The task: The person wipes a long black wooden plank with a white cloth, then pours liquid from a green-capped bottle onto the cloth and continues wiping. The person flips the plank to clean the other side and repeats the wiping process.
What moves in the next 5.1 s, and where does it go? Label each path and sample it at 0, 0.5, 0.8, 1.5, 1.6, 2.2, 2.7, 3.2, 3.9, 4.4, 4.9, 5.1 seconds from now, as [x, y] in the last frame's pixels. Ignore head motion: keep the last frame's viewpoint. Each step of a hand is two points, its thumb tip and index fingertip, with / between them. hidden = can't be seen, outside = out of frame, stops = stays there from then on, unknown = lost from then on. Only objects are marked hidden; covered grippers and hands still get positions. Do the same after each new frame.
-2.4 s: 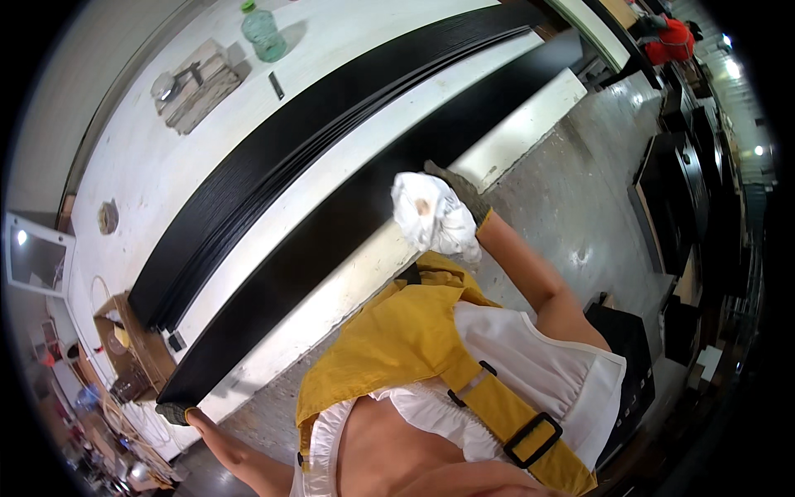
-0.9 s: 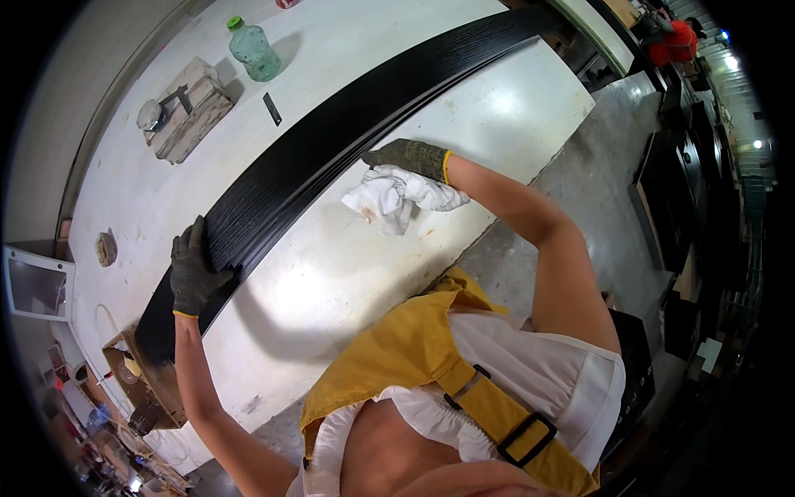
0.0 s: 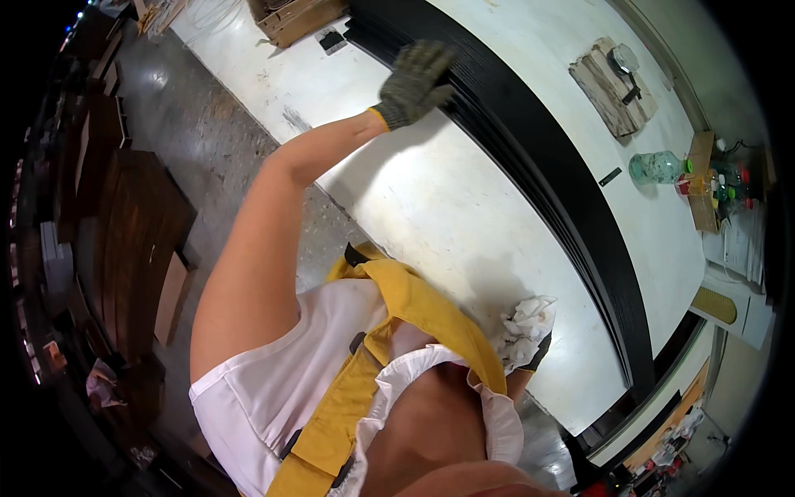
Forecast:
stack of long black planks: [547, 155] [547, 155] [547, 155] [547, 155] [547, 155] [547, 155] [547, 155] [477, 93] [409, 174] [360, 208] [342, 216] [338, 216]
white cloth: [525, 331] [525, 314] [528, 315] [517, 315] [517, 317] [565, 292] [518, 113] [487, 104] stops
small dark metal scraper: [330, 41] [306, 38] [298, 38] [256, 55] [257, 54] [264, 50] hidden hidden hidden hidden hidden hidden
open brown cardboard box: [296, 17] [296, 17] [240, 30] [245, 21] [247, 18] hidden hidden hidden outside outside hidden hidden
left hand: [450, 94]/[447, 56] [327, 51]/[312, 34] [318, 44]/[298, 19] [249, 41]/[236, 60] [242, 40]/[239, 58] [381, 132]/[381, 102] [391, 127]/[385, 96] [414, 89]/[409, 81] [361, 193]/[367, 158] [288, 186]/[294, 178] [263, 192]/[268, 184] [265, 188]/[269, 178]
right hand: [517, 308]/[526, 299] [516, 296]/[530, 288] [511, 297]/[530, 290] [528, 289]/[529, 289] [525, 293]/[529, 291] [605, 270]/[610, 254] [580, 88]/[582, 75] [494, 42]/[501, 65] [415, 159]/[423, 149] [383, 206]/[382, 176] [363, 218]/[363, 182] [361, 211]/[364, 179]

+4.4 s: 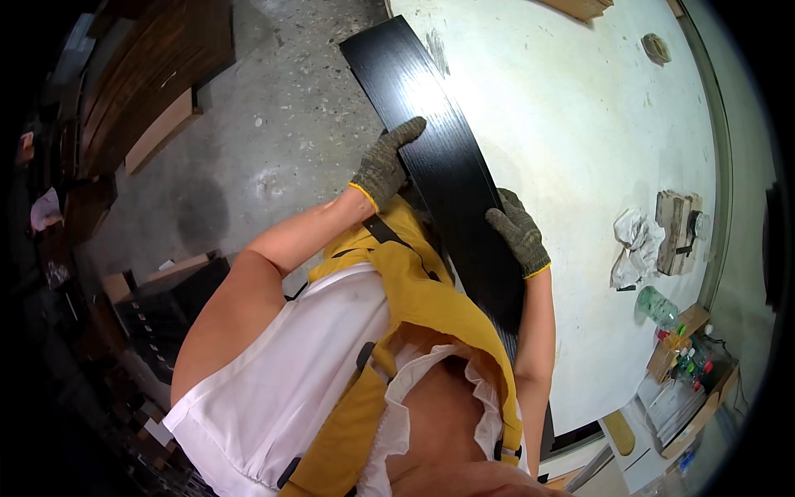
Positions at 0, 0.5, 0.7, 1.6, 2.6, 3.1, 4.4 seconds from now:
stack of long black planks: [460, 199] [444, 195] [441, 193] [435, 223] [427, 213] [437, 222] [503, 231]
left hand: [418, 128]/[425, 123] [392, 113]/[400, 109] [400, 113]/[405, 104] [354, 134]/[359, 128] [315, 95]/[332, 85] [317, 93]/[340, 82] [387, 71]/[440, 64]
right hand: [483, 215]/[491, 185] [462, 212]/[476, 178] [465, 204]/[477, 176] [511, 234]/[490, 223] [499, 260]/[490, 246] [479, 277]/[482, 241] [479, 301]/[537, 271]

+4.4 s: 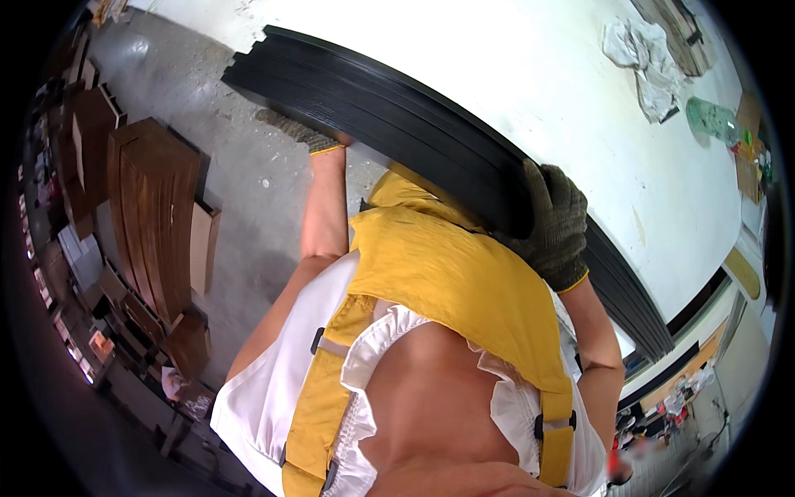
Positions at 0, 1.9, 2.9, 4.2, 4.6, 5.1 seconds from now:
stack of long black planks: [453, 155] [490, 169] [507, 196] [614, 362] stops
white cloth: [646, 65] [646, 65] [646, 65] [652, 283] [617, 310] [612, 390]
left hand: [260, 109]/[283, 64] [216, 50]/[224, 28] [389, 146]/[467, 108] [492, 243]/[535, 152] [621, 275]/[628, 255] [606, 306]/[634, 285]
right hand: [498, 230]/[534, 161] [474, 203]/[496, 140] [612, 276]/[637, 288] [645, 260]/[652, 237] [603, 315]/[645, 308] [617, 360]/[633, 370]

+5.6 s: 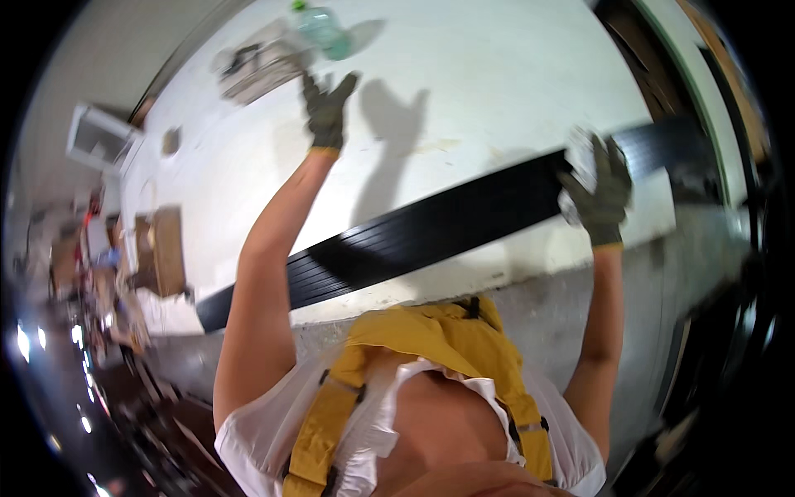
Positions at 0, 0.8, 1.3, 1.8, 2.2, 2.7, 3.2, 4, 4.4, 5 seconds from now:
white cloth: [581, 171] [576, 135] [641, 170] [673, 167] [673, 163] [675, 156] [677, 144] [677, 111] stops
green-capped plastic bottle: [322, 30] [314, 43] [576, 184] [635, 216] [635, 212] [638, 213] [592, 137] [589, 138] [586, 141] [584, 133]
left hand: [351, 80]/[303, 68] [314, 37]/[303, 35] [558, 176]/[566, 150] [615, 184]/[620, 196] [614, 193]/[618, 197] [624, 199]/[625, 199] [579, 173]/[562, 101] [581, 168]/[578, 125] stops
right hand: [563, 167]/[590, 133] [559, 171]/[568, 131] [612, 149]/[626, 124] [621, 168]/[646, 146] [622, 156]/[641, 141] [625, 151]/[642, 136] [660, 137]/[669, 125] [669, 96]/[675, 93] [675, 99]/[679, 93] [676, 98]/[682, 97]

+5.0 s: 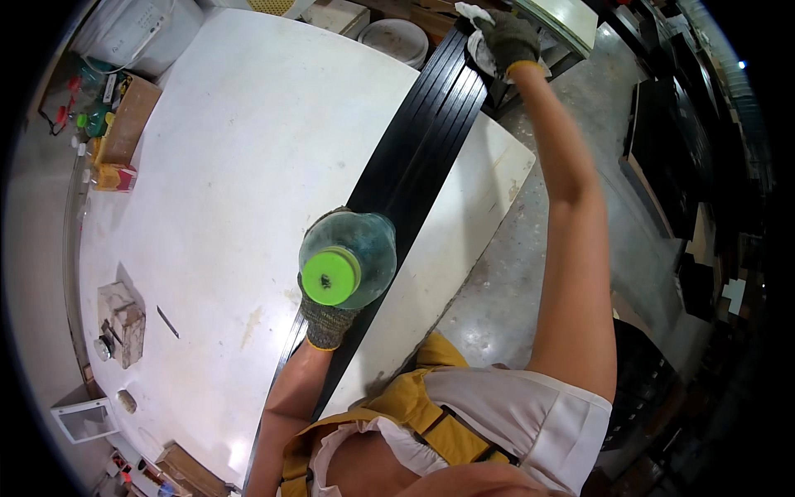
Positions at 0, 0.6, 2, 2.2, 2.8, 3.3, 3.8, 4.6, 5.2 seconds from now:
white cloth: [481, 40] [497, 42] [471, 62] [416, 145] [397, 210] [370, 278] [365, 241] [321, 347] [297, 405]
green-capped plastic bottle: [347, 258] [345, 261] [350, 259] [340, 266] [242, 268] [216, 252] [203, 239] [171, 276] [171, 276]
left hand: [383, 273]/[348, 222] [383, 273]/[349, 224] [365, 272]/[349, 230] [366, 272]/[348, 227] [280, 257]/[263, 241] [258, 243]/[230, 231] [236, 234]/[213, 220] [201, 292]/[182, 290] [303, 430]/[259, 407]
right hand: [478, 24]/[486, 15] [495, 24]/[503, 19] [468, 59]/[459, 40] [432, 139]/[412, 126] [373, 224]/[359, 206] [365, 298]/[344, 273] [368, 235]/[353, 214] [334, 333]/[318, 315] [301, 422]/[278, 396]

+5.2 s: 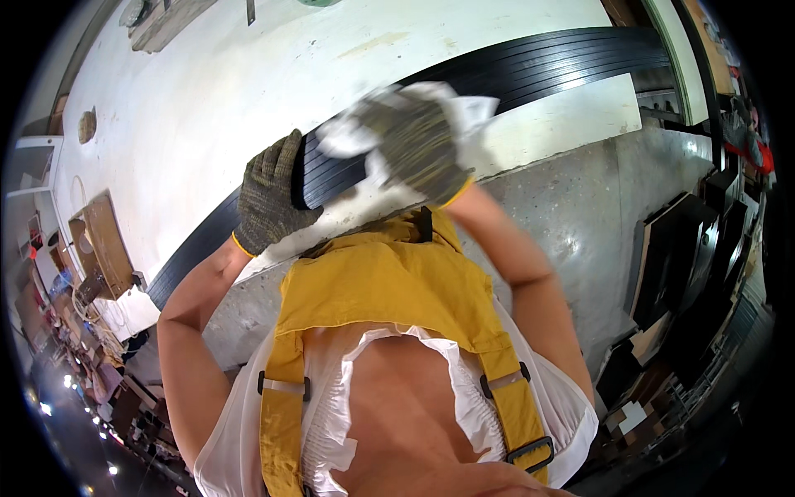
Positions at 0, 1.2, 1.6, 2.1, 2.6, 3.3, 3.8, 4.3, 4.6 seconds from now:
white cloth: [397, 124] [472, 81] [457, 96] [463, 101] [504, 76] [375, 133] [291, 207] [296, 199] [315, 184]
left hand: [313, 203]/[297, 132] [271, 233]/[240, 181] [270, 232]/[239, 180] [272, 231]/[242, 181] [246, 248]/[210, 203] [238, 280]/[194, 249] [238, 265]/[198, 229] [234, 273]/[194, 238] [228, 280]/[191, 245]
right hand: [381, 150]/[377, 104] [483, 96]/[479, 70] [479, 118]/[461, 86] [486, 120]/[467, 89] [511, 92]/[501, 70] [356, 124]/[347, 103] [313, 205]/[283, 180] [291, 214]/[277, 194] [275, 217]/[266, 199]

